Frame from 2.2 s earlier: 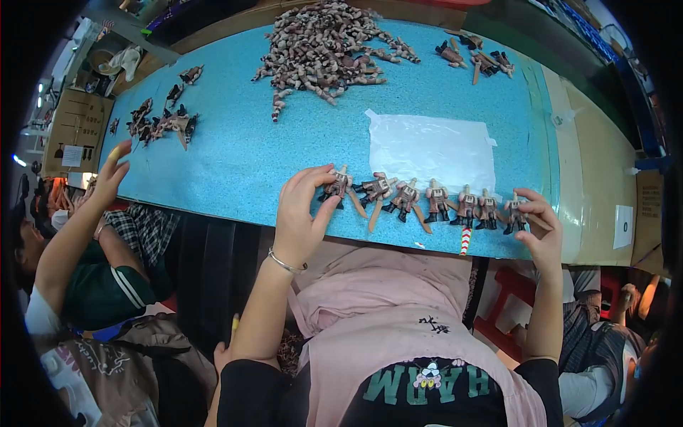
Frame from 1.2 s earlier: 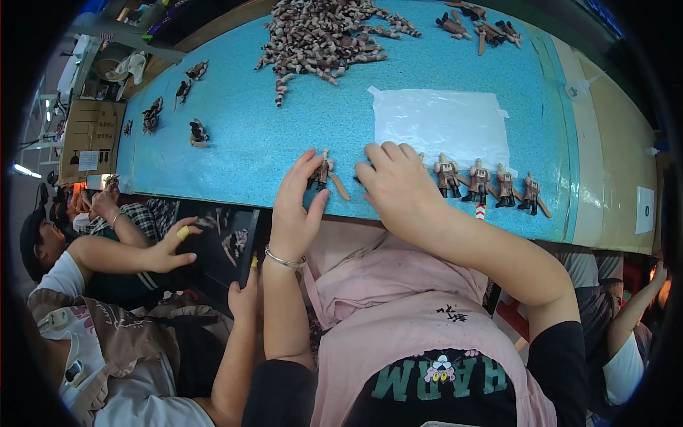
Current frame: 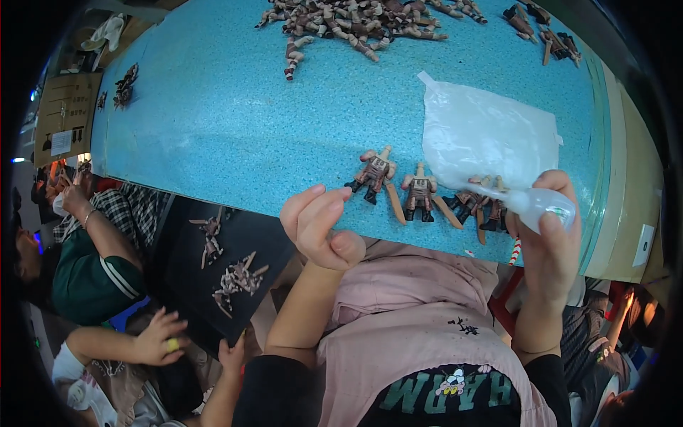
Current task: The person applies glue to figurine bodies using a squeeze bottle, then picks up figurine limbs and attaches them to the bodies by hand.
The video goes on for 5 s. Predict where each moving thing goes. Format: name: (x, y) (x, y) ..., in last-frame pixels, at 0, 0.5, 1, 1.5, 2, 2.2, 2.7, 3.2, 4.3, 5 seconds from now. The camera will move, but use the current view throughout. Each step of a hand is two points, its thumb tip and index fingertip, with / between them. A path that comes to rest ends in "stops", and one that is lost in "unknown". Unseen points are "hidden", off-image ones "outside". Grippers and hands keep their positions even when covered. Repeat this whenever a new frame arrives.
translucent glue squeeze bottle: (539, 207) (486, 214) (463, 209) (464, 208) (529, 235) (521, 234) (515, 234) (550, 245) (576, 258) (570, 255)
left hand: (343, 237)/(337, 203) (339, 237)/(334, 208) (341, 238)/(337, 212) (338, 233)/(342, 214) (334, 235)/(333, 211) (333, 235)/(331, 211) (330, 233)/(331, 209) (326, 233)/(323, 207) (318, 229)/(318, 201) (314, 228)/(315, 199)
right hand: (547, 210)/(534, 188) (469, 203)/(486, 188) (437, 199)/(454, 187) (436, 202)/(452, 187) (512, 227)/(524, 215) (502, 226)/(517, 213) (492, 229)/(508, 215) (533, 236)/(546, 226) (565, 247)/(573, 241) (554, 244)/(565, 238)

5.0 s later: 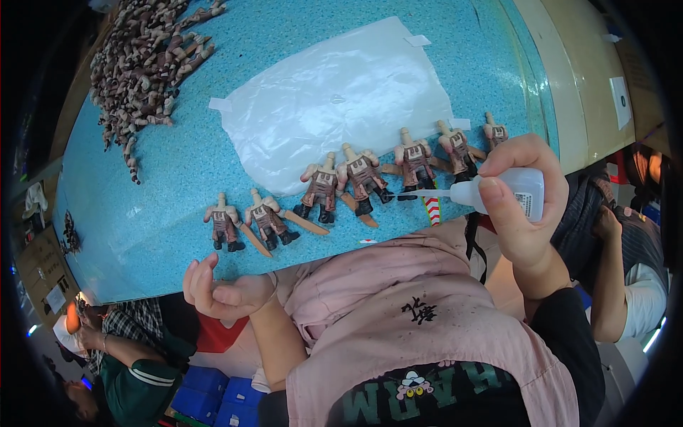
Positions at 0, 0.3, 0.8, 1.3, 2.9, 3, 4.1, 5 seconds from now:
translucent glue squeeze bottle: (504, 194) (540, 195) (538, 196) (542, 199) (589, 197) (589, 197) (572, 201) (420, 241)
left hand: (214, 292)/(205, 268) (212, 291)/(201, 267) (211, 293)/(199, 266) (209, 289)/(199, 264) (205, 288)/(192, 263) (205, 288)/(192, 262) (229, 288)/(221, 265) (250, 295)/(244, 272)
right hand: (475, 187)/(489, 170) (517, 183)/(529, 167) (517, 187)/(526, 174) (519, 188)/(530, 176) (580, 178)/(582, 173) (580, 179)/(582, 174) (581, 190)/(570, 172) (385, 251)/(392, 224)

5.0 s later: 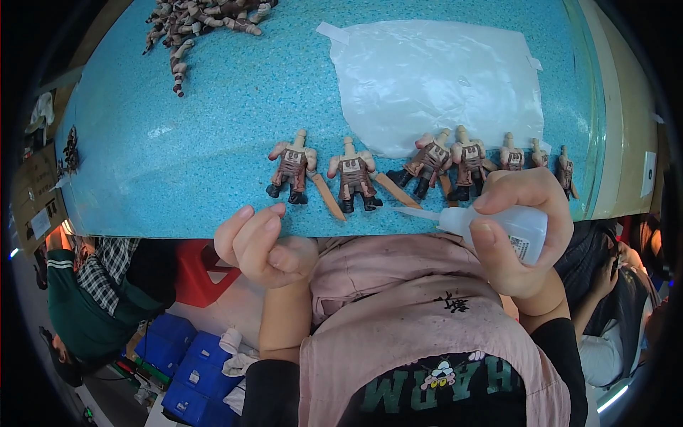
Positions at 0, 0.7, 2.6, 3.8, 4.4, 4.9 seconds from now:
translucent glue squeeze bottle: (499, 230) (479, 218) outside stops
brown figurine body with sword: (292, 167) (292, 167) (262, 178) (327, 244) (327, 247) (313, 257)
small striped figurine limb piece: hidden hidden outside (341, 265) (340, 264) (328, 265)
left hand: (276, 252)/(276, 223) (250, 238)/(247, 213) (249, 206)/(243, 160) (343, 273)/(317, 213) (333, 269)/(323, 221) (314, 261)/(307, 237)
right hand: (459, 232)/(479, 206) (434, 213)/(452, 186) outside (361, 274)/(341, 250) (358, 276)/(342, 252) (356, 277)/(336, 249)

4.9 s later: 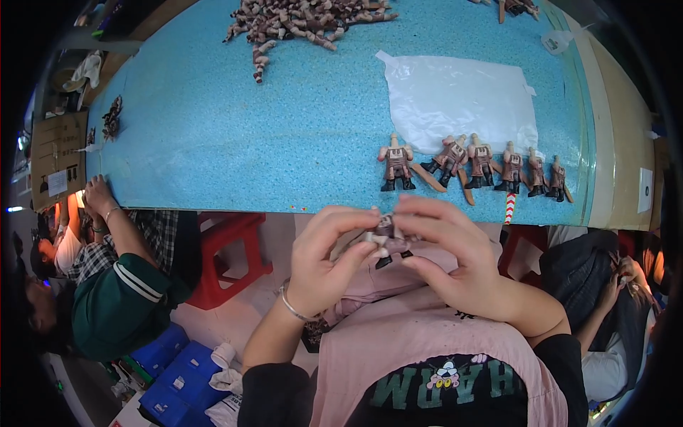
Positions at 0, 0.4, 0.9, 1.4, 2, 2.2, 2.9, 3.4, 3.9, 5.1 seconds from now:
brown figurine body with sword: (385, 228) (409, 254) (413, 256) (417, 242) (373, 226) (228, 139) (104, 128) hidden hidden hidden
brown figurine body with sword: (396, 162) (396, 162) (396, 162) (396, 162) (396, 162) (396, 162) (395, 168) (394, 173) (378, 179) (408, 214)
small striped figurine limb piece: (386, 246) (386, 248) (395, 256) (398, 254) (372, 237) (244, 148) hidden hidden hidden hidden
small striped figurine limb piece: (260, 62) (260, 62) (260, 62) (260, 62) (260, 62) (260, 62) (395, 62) (506, 94) (513, 100) (410, 237)
left hand: (371, 245)/(371, 221) (367, 256)/(363, 228) (402, 269)/(400, 238) (397, 279)/(403, 232) (386, 245)/(375, 208) (257, 154)/(239, 135) (420, 210)/(430, 156) (389, 199)/(402, 158) (370, 213)/(370, 165) (402, 252)/(400, 196)
right hand: (409, 257)/(400, 227) (418, 255)/(411, 263) (410, 263)/(413, 254) (405, 264)/(407, 219) (421, 238)/(410, 207) (441, 167)/(427, 152) (284, 60)/(277, 48) (494, 95)/(491, 82) (503, 104)/(498, 94) (420, 250)/(413, 225)

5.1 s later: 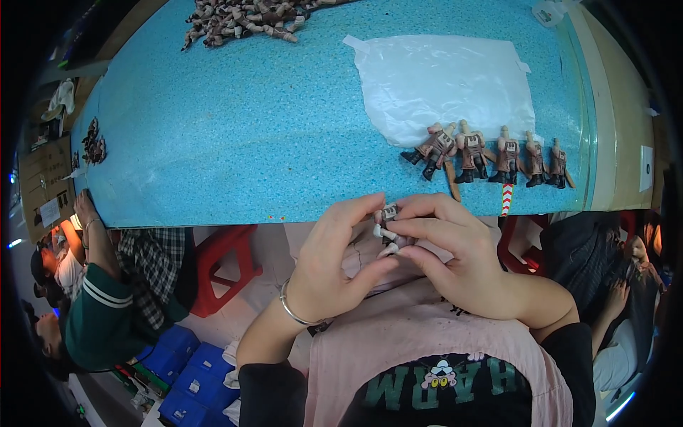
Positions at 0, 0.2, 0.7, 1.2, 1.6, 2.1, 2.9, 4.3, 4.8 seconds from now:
brown figurine body with sword: (388, 217) (387, 216) (368, 220) (392, 262) (397, 237) (391, 251) (259, 162) (136, 133) (136, 133)
brown figurine body with sword: (437, 147) (437, 147) (437, 147) (437, 147) (437, 147) (437, 147) (437, 147) (425, 158) (412, 178)
small striped figurine limb piece: (393, 241) (389, 240) (386, 233) (383, 260) (395, 251) (392, 263) (267, 168) (142, 129) (142, 129)
small striped figurine limb piece: hidden hidden hidden hidden hidden hidden hidden (483, 39) (486, 88)
left hand: (387, 255)/(379, 197) (379, 242)/(373, 196) (358, 240)/(350, 218) (374, 251)/(380, 228) (390, 262)/(364, 208) (398, 291)/(397, 236) (292, 180)/(267, 155) (416, 200)/(434, 140) (395, 209)/(413, 156)
right hand: (405, 253)/(395, 228) (405, 253)/(396, 230) (414, 239)/(418, 201) (409, 267)/(408, 269) (397, 263)/(407, 238) (399, 268)/(393, 227) (432, 83)/(415, 64) (472, 42)/(463, 25) (485, 93)/(485, 85)

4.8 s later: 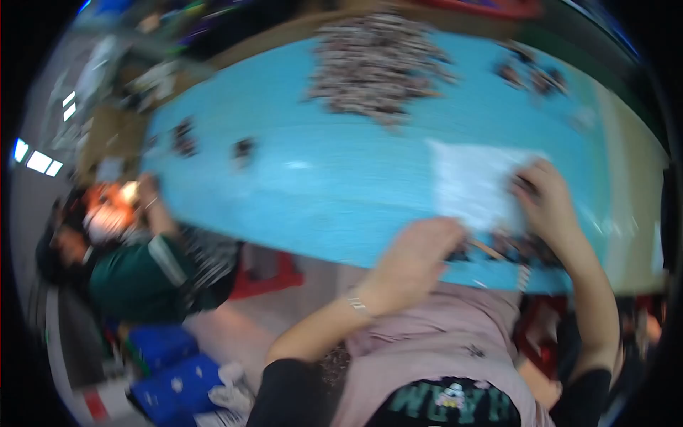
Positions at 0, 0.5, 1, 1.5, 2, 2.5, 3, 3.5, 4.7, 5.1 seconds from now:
brown figurine body with sword: (459, 246) (442, 290) (439, 269) (439, 267) (441, 270) (430, 263) (441, 289) (444, 274) (390, 224) (257, 132)
small striped figurine limb piece: (525, 185) (518, 263) (441, 288) (439, 283) (438, 284) (436, 275) (434, 287) (441, 285) (392, 234) (263, 131)
left hand: (441, 267)/(463, 229) (437, 305)/(449, 260) (426, 301)/(438, 255) (424, 303)/(437, 258) (424, 291)/(434, 264) (410, 283)/(408, 262) (424, 283)/(433, 271) (434, 311)/(432, 255) (388, 251)/(386, 222) (340, 189)/(344, 169)
right hand: (523, 189)/(524, 183) (536, 246)/(518, 231) (450, 308)/(446, 284) (445, 302)/(440, 277) (442, 303)/(443, 285) (450, 285)/(467, 252) (446, 295)/(448, 304) (437, 305)/(446, 276) (491, 238)/(486, 209) (457, 74)/(443, 69)

